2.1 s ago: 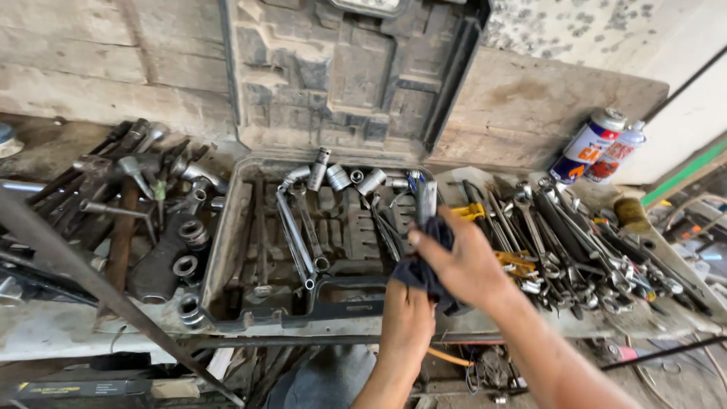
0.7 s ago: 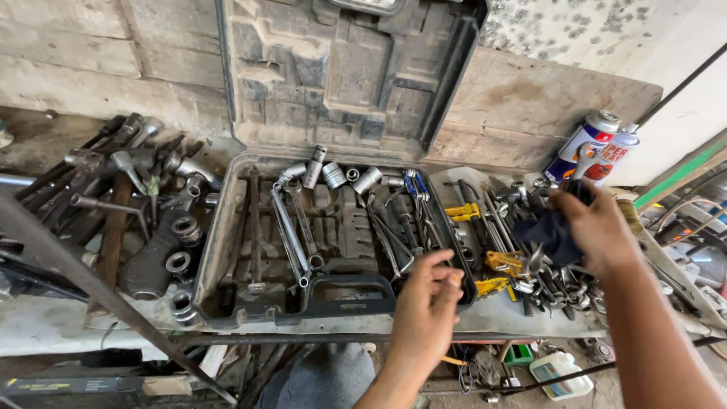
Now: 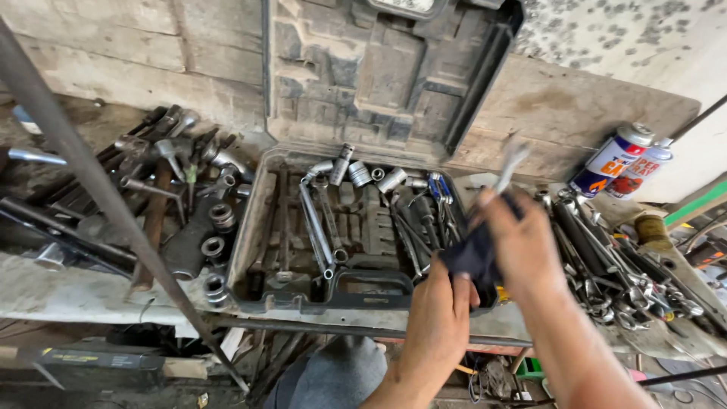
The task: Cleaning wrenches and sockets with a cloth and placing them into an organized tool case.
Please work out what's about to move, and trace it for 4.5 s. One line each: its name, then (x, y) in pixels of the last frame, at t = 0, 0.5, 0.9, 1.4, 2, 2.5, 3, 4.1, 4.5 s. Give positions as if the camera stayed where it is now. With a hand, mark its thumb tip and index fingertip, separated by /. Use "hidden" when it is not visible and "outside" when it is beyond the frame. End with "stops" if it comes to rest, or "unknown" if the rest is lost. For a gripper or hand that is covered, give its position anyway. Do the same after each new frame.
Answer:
dark navy cloth: (475, 256) (386, 268) (471, 313) outside (685, 379) (575, 232) (592, 235) (584, 214) (595, 228)
steel combination wrench: (500, 193) (354, 211) stops
L-shaped hex key: hidden hidden hidden hidden hidden hidden (578, 201) (426, 213) (420, 235)
left hand: (464, 274)/(465, 275) (324, 218)/(317, 198) (297, 209)/(287, 191) (341, 243)/(335, 221) (477, 264)/(479, 249) (487, 228)/(489, 224) (487, 239)/(490, 229) (441, 242)/(441, 229) (417, 227)/(397, 216)
right hand: (474, 206)/(471, 215) (360, 232)/(366, 226) (483, 273)/(482, 263) outside (726, 395)/(693, 361) (564, 238)/(595, 225) (567, 240)/(593, 224) (566, 214)/(590, 209) (583, 238)/(610, 234)

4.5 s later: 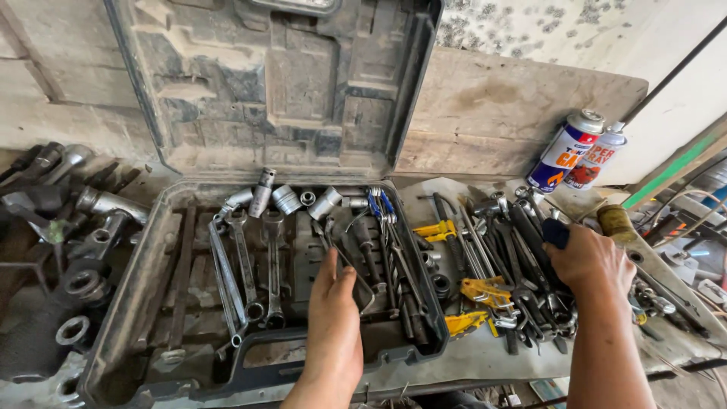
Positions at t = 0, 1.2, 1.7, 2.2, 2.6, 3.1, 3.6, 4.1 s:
dark navy cloth: (556, 234) (367, 272) (435, 278) (442, 236) (466, 237) (351, 273) (548, 215) (530, 215)
steel vernier caliper: hidden (374, 215) (304, 210) (422, 271) (417, 266) (300, 227) (320, 239) (316, 238)
left hand: (348, 267)/(329, 252) (371, 262)/(373, 252) (304, 233)/(321, 230) (408, 275)/(414, 292) (401, 270)/(413, 290) (290, 239)/(314, 228) (335, 251)/(335, 240) (324, 255)/(307, 237)
right hand: (545, 247)/(572, 238) (375, 267)/(367, 232) (417, 256)/(419, 238) (476, 203)/(471, 196) (483, 207)/(458, 209) (337, 303)/(353, 301) (518, 229)/(548, 227) (512, 240)/(544, 235)

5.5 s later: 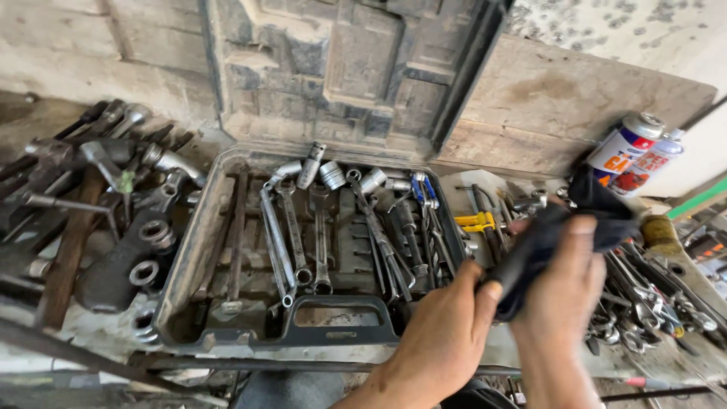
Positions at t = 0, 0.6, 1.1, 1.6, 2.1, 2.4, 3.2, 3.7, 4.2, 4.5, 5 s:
dark navy cloth: (574, 233) (514, 248) (686, 263) (673, 268) (507, 258) (460, 253) (539, 227) (594, 245) (659, 272) (644, 260) (588, 270)
black tubular socket: (525, 252) (409, 215) (400, 217) (398, 228) stops
small red and black screwdriver: hidden hidden hidden hidden (441, 230) (435, 236) (497, 276) (358, 218) (359, 223) (360, 227) (362, 233)
left hand: (497, 287)/(483, 289) (409, 243)/(391, 216) (435, 254)/(409, 232) (447, 262)/(438, 243) (451, 242)/(465, 232) (440, 251)/(441, 257) (492, 292)/(482, 289) (367, 223)/(355, 210) (415, 236)/(400, 207) (428, 243)/(420, 219) (450, 249)/(452, 224)
right hand: (581, 220)/(543, 208) (504, 230)/(494, 223) (649, 258)/(688, 270) (654, 278)/(691, 292) (507, 273)/(523, 259) (454, 276)/(468, 264) (520, 232)/(512, 244) (593, 230)/(585, 238) (647, 272)/(681, 275) (624, 274)/(660, 281) (606, 252)/(608, 270)

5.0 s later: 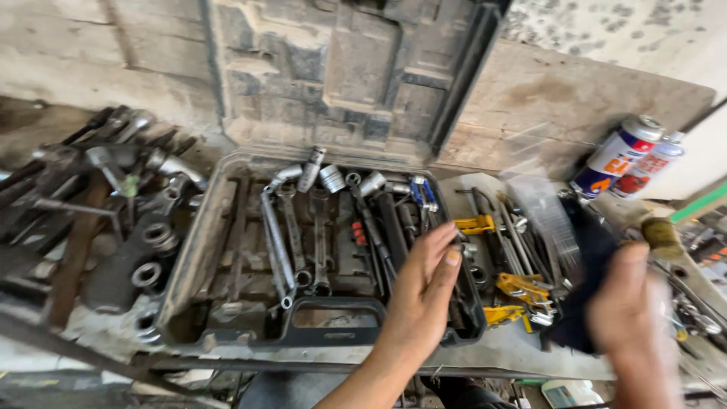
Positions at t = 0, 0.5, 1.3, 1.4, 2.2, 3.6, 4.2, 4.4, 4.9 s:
dark navy cloth: (585, 273) (453, 292) (497, 269) (486, 237) (524, 270) (655, 295) (510, 263) (610, 232) (527, 261)
shiny chrome combination wrench: (545, 210) (425, 242) (414, 246) (454, 256) (357, 223) (360, 249) stops
offset ring wrench: hidden hidden hidden hidden hidden (637, 215) (520, 229) (561, 275) (532, 232)
left hand: (447, 251)/(449, 226) (425, 240)/(465, 209) (428, 262)/(437, 253) (451, 278)/(453, 265) (370, 214)/(381, 216) (437, 247)/(443, 236) (489, 290)/(485, 242) (517, 329)/(531, 267) (477, 285)/(461, 243)
right hand: (603, 255)/(605, 273) (448, 299)/(456, 285) (508, 264)/(488, 254) (491, 265)/(501, 244) (542, 237)/(521, 245) (631, 278)/(640, 273) (506, 238)/(505, 221) (593, 218)/(609, 197) (544, 225)/(514, 232)

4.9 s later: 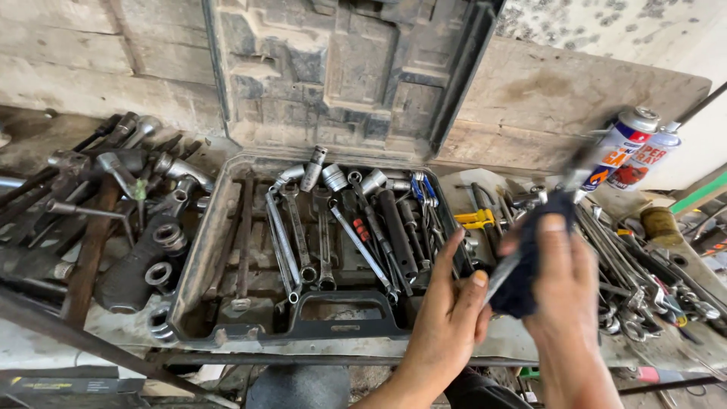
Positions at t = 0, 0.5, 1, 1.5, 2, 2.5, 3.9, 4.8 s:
dark navy cloth: (532, 256) (461, 255) (474, 261) (596, 285) (593, 279) (562, 273) (467, 258) (453, 282)
offset ring wrench: (536, 227) (459, 233) (432, 235) stops
long offset ring wrench: hidden hidden hidden hidden hidden (559, 196) (452, 226) (427, 240)
left hand: (482, 279)/(466, 239) (457, 272)/(444, 243) (434, 245)/(435, 228) (462, 269)/(463, 254) (461, 272)/(463, 258) (491, 285)/(492, 263) (461, 275)/(465, 294) (447, 263)/(425, 288)
right hand: (547, 220)/(519, 228) (462, 249)/(459, 248) (473, 250)/(475, 245) (586, 278)/(609, 278) (579, 271)/(611, 280) (551, 256)/(556, 248) (472, 249)/(467, 243) (450, 258)/(449, 253)

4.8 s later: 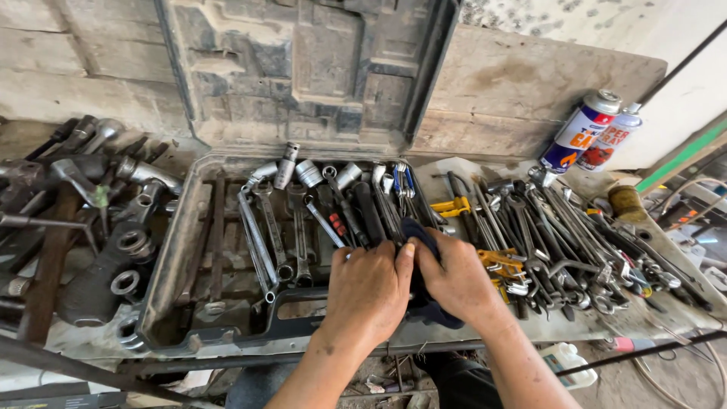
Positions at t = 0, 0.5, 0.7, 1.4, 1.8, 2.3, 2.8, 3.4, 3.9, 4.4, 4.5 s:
dark navy cloth: (423, 267) (628, 250) (626, 260) (608, 260) (635, 255) (499, 255) (569, 244) (490, 260) (447, 261) (422, 256) (421, 257)
long offset ring wrench: (391, 227) (402, 230) (409, 229) (407, 223) (386, 217) stops
large chrome offset ring wrench: hidden hidden hidden (638, 264) (613, 222) (559, 169) (547, 270) (502, 211) (422, 211) (380, 228) (385, 219)
left hand: (414, 249)/(395, 275) (425, 276)/(416, 267) (433, 294)/(428, 269) (407, 282)/(418, 265) (447, 273)/(445, 258) (479, 276)/(460, 239) (513, 360)/(476, 339) (454, 277)/(464, 311) (409, 243)/(411, 252) (345, 213)/(354, 206) (349, 214)/(358, 207)
right hand: (418, 244)/(419, 239) (636, 207)/(624, 215) (603, 239)/(641, 228) (586, 259)/(613, 253) (602, 249)/(631, 244) (481, 247)/(469, 241) (605, 200)/(627, 198) (537, 215)/(497, 208) (430, 232)/(421, 228) (404, 227)/(410, 225) (409, 225)/(417, 221)

